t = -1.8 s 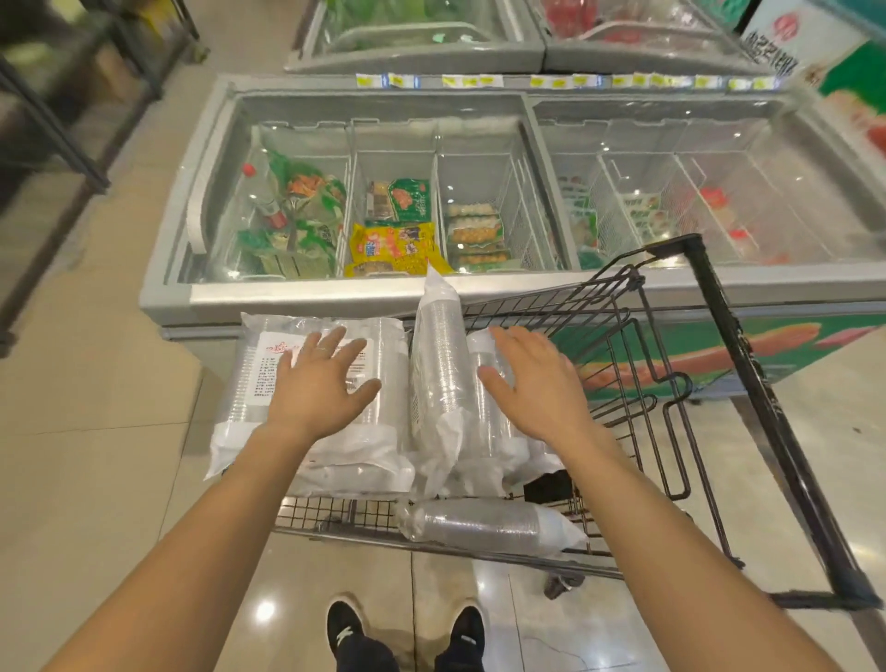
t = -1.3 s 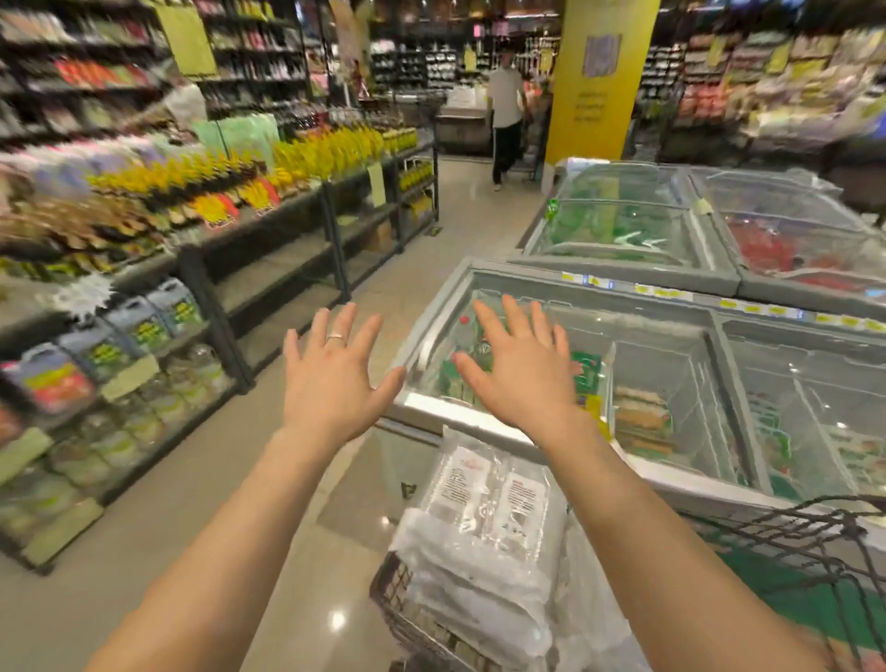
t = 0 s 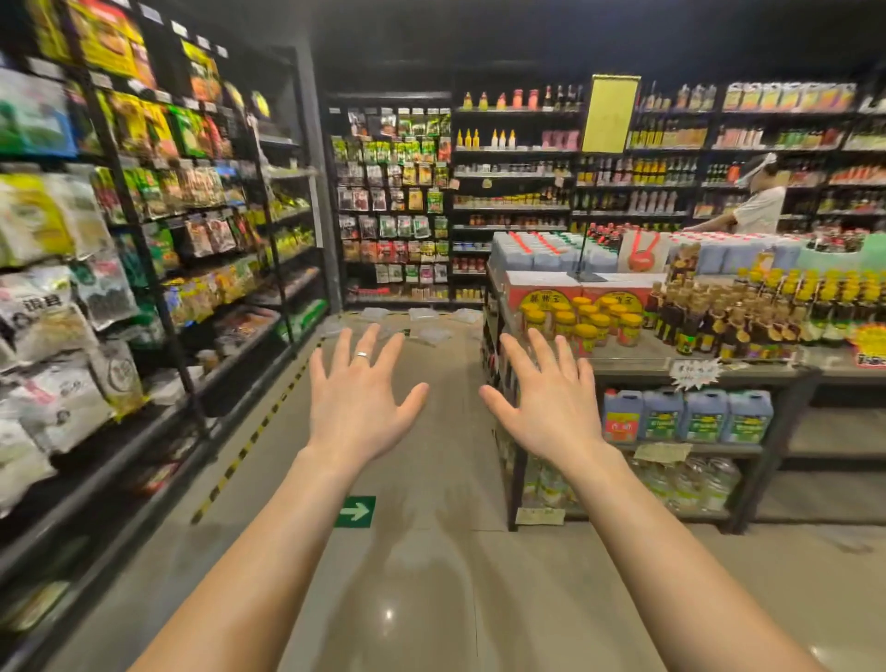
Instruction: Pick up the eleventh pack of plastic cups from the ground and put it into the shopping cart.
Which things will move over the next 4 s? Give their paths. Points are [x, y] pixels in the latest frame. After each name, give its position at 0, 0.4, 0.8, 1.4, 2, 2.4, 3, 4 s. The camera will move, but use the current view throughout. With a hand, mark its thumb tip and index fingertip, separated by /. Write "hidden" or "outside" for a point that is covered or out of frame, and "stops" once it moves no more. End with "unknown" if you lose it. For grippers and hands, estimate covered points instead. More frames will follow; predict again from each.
left hand: [425, 374]/[397, 322] [435, 303]/[414, 270] [428, 281]/[408, 254] [386, 238]/[375, 221] [385, 228]/[377, 212] [408, 219]/[402, 206] [424, 219]/[418, 209] [411, 217]/[407, 210]
right hand: [484, 377]/[507, 325] [468, 301]/[484, 267] [455, 275]/[468, 248] [404, 239]/[417, 220] [399, 227]/[410, 213] [421, 220]/[430, 209] [439, 216]/[446, 206] [426, 216]/[432, 210]

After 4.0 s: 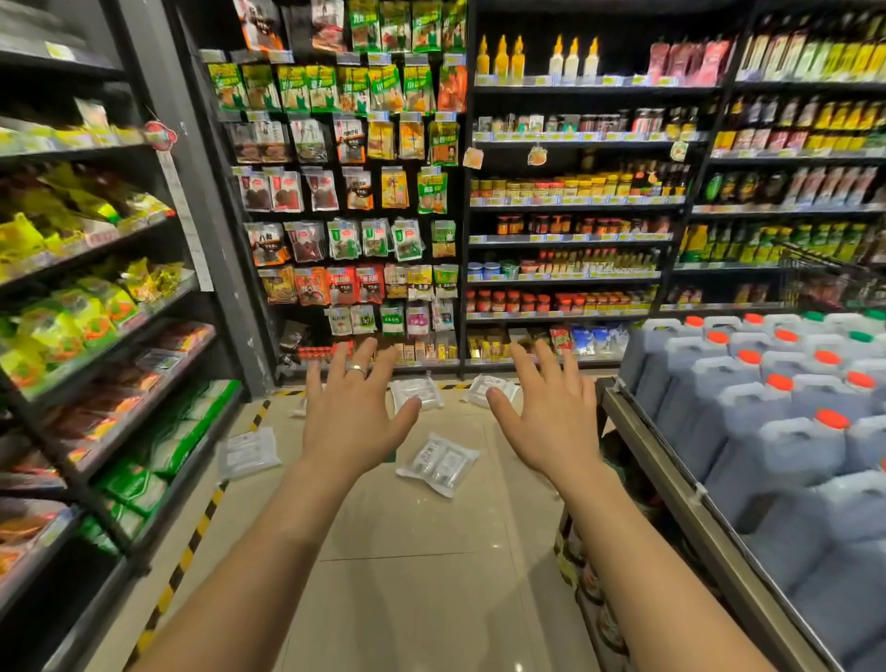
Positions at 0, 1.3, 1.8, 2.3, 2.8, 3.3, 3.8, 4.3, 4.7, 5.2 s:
wide pack of plastic cups with white labels: [438, 464] [438, 464] [438, 464] [438, 464] [438, 464] [441, 457] [450, 379] [467, 248] [466, 182] [481, 165]
left hand: [417, 386]/[392, 336] [461, 290]/[454, 278] [430, 308]/[430, 306] [430, 384]/[429, 381] [429, 435]/[427, 431] [431, 443]/[429, 432] [439, 364]/[437, 356] [456, 239]/[452, 228] [459, 176]/[457, 160] [482, 153]/[487, 129]
right hand: [494, 381]/[517, 337] [485, 287]/[497, 280] [450, 307]/[466, 308] [454, 386]/[467, 385] [455, 450]/[467, 445] [453, 452]/[466, 445] [466, 373]/[479, 366] [487, 247]/[501, 235] [492, 177]/[506, 158] [502, 155]/[516, 126]

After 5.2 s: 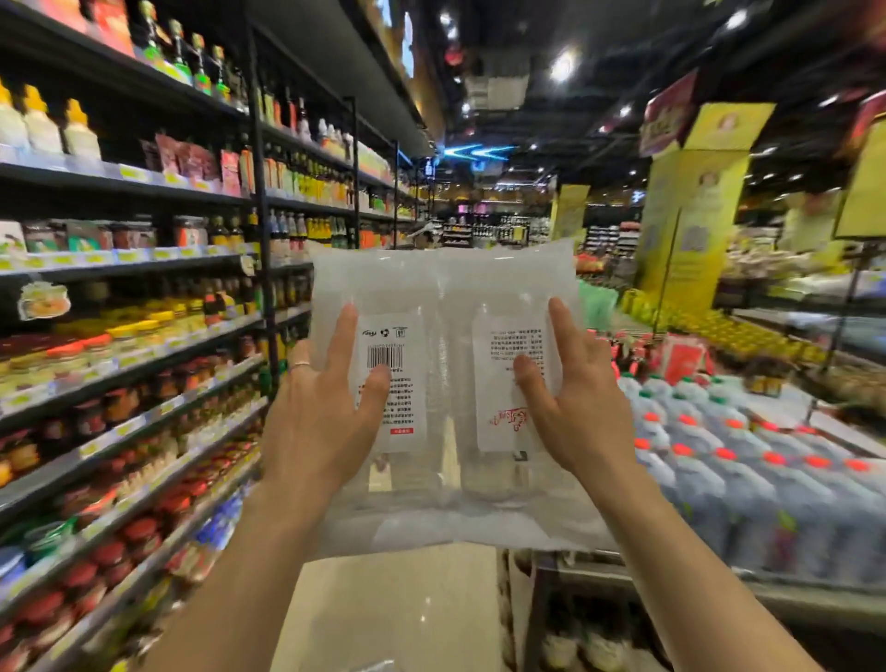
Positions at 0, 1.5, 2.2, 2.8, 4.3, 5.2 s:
wide pack of plastic cups with white labels: [450, 395] hidden outside outside outside outside

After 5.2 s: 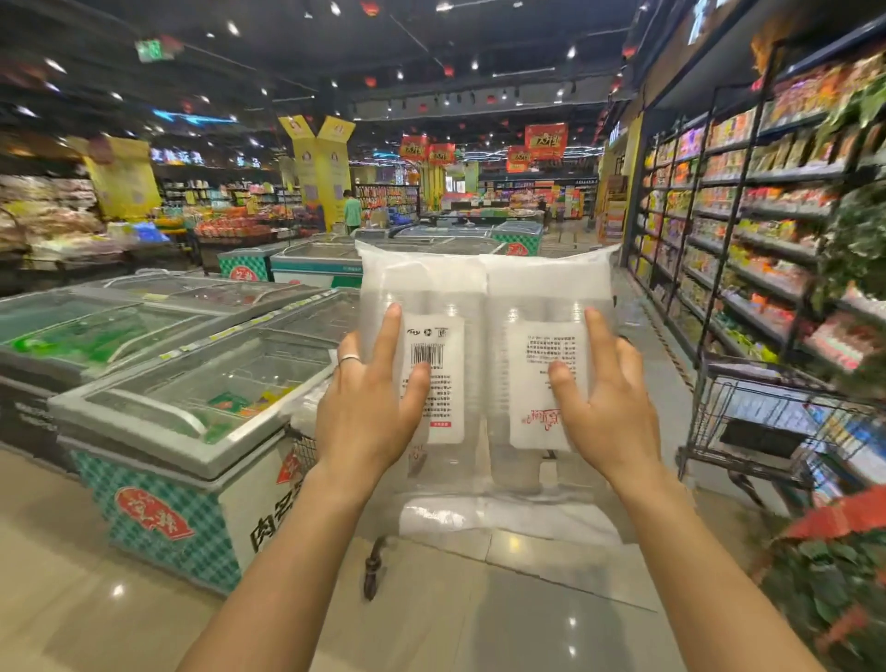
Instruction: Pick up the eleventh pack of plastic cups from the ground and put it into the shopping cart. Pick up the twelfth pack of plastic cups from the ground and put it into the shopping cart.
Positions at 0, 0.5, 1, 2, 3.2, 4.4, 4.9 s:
wide pack of plastic cups with white labels: [485, 391] [503, 309] [450, 280] [412, 262] [395, 293] [391, 320] [390, 309]
left hand: [426, 356]/[398, 297] [462, 300]/[443, 263] [423, 274]/[409, 250] [393, 267]/[380, 252] [386, 315]/[371, 313] [373, 334]/[360, 340] [335, 302]/[313, 304]
right hand: [562, 353]/[595, 300] [542, 298]/[560, 264] [479, 272]/[492, 247] [431, 263]/[435, 247] [401, 288]/[395, 277] [382, 315]/[375, 306] [346, 294]/[338, 283]

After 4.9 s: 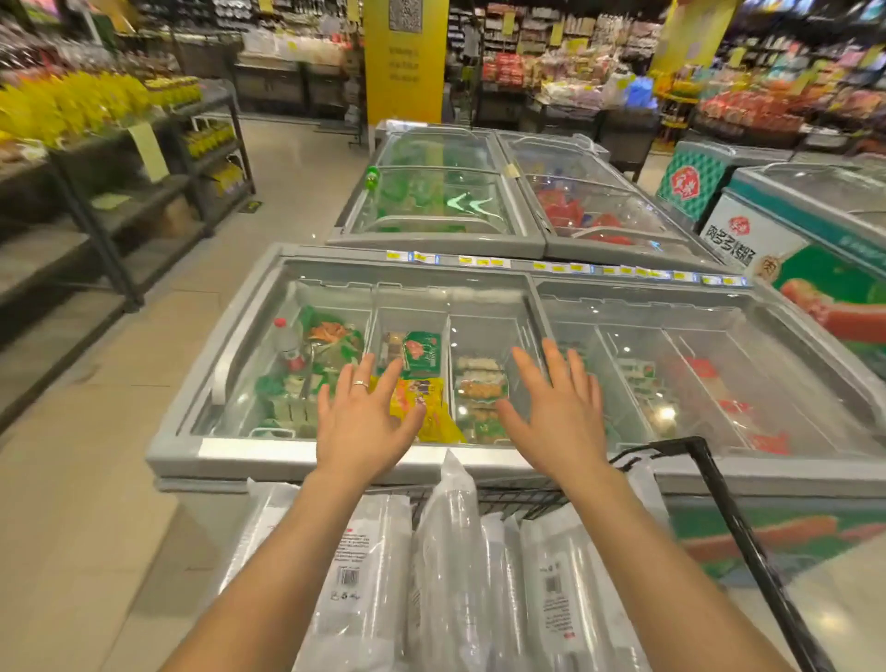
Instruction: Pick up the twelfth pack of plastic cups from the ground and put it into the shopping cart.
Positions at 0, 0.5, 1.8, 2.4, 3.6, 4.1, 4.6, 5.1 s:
left hand: [420, 403]/[395, 358] [104, 481]/[21, 404] unknown
right hand: [501, 393]/[519, 342] [244, 408]/[257, 317] unknown

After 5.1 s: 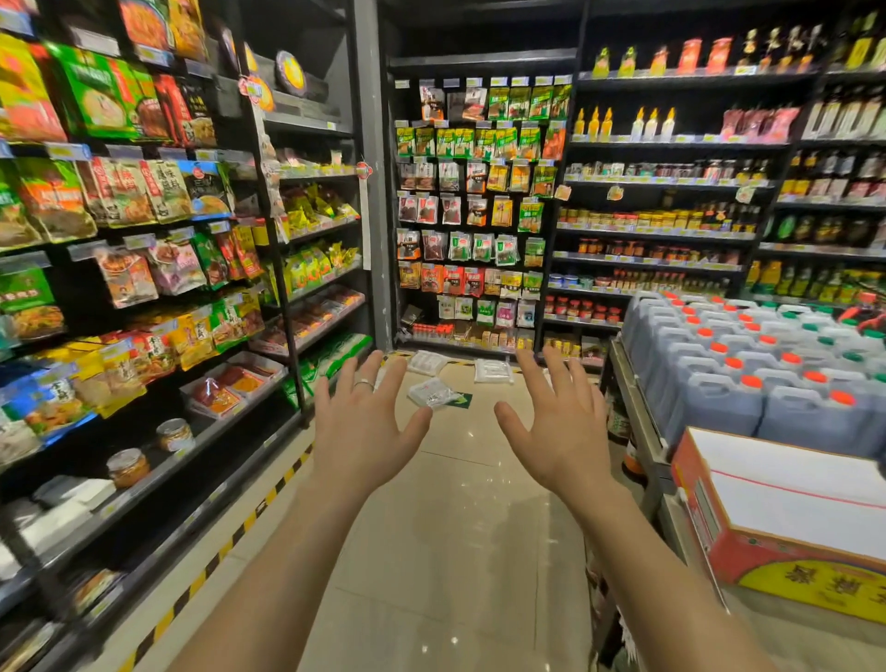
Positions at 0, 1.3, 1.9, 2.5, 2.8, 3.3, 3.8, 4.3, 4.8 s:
left hand: [427, 394]/[401, 347] [413, 264]/[403, 249] [438, 259]/[427, 250] [433, 256]/[425, 254] [427, 264]/[419, 262] [428, 285]/[418, 289] [428, 329]/[418, 332] [426, 381]/[415, 382] [426, 389]/[417, 388]
right hand: [499, 389]/[521, 340] [441, 265]/[451, 249] [463, 256]/[469, 242] [450, 253]/[454, 244] [445, 260]/[448, 254] [444, 282]/[444, 279] [441, 328]/[441, 328] [440, 376]/[440, 373] [440, 383]/[440, 378]

